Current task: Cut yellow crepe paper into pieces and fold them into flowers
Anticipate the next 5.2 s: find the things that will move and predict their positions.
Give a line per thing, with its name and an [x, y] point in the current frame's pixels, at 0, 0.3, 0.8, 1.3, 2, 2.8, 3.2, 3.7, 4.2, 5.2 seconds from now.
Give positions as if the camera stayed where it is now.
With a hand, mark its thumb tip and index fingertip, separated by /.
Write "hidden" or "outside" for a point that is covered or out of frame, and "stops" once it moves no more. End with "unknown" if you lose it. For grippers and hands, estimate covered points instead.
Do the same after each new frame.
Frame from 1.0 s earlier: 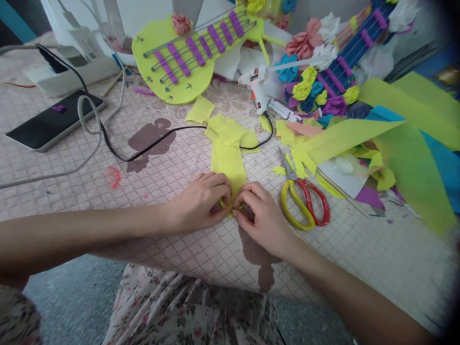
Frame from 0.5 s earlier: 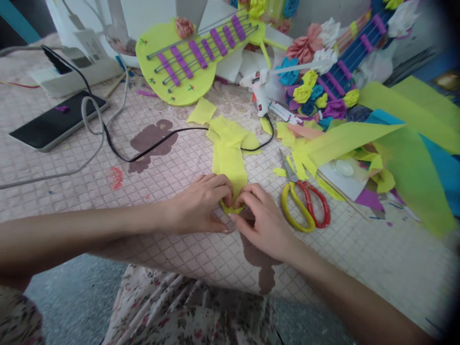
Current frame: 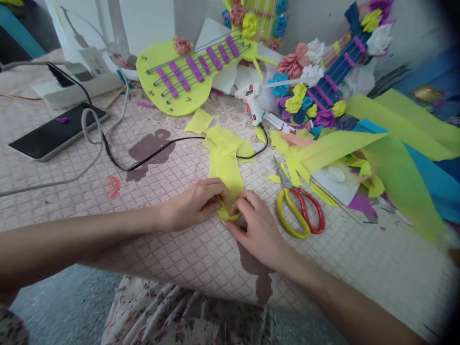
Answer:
yellow crepe paper piece: [229, 211] [229, 210] [229, 211] [226, 211] [229, 202] [227, 203] [229, 204] [229, 200] [229, 198] [239, 195]
left hand: [223, 205]/[228, 208] [225, 215]/[229, 207] [227, 215]/[229, 206] [232, 226]/[231, 204] [218, 196]/[224, 192] [231, 211]/[235, 201] [222, 192]/[223, 194] [219, 185]/[225, 185] [216, 179]/[223, 182] [226, 196]/[225, 195]
right hand: [230, 220]/[232, 218] [233, 221]/[235, 215] [247, 208]/[242, 205] [236, 200]/[236, 194] [240, 208]/[238, 206] [238, 214]/[237, 207] [235, 216]/[235, 208] [233, 216]/[235, 207] [243, 202]/[241, 203] [245, 196]/[247, 181]

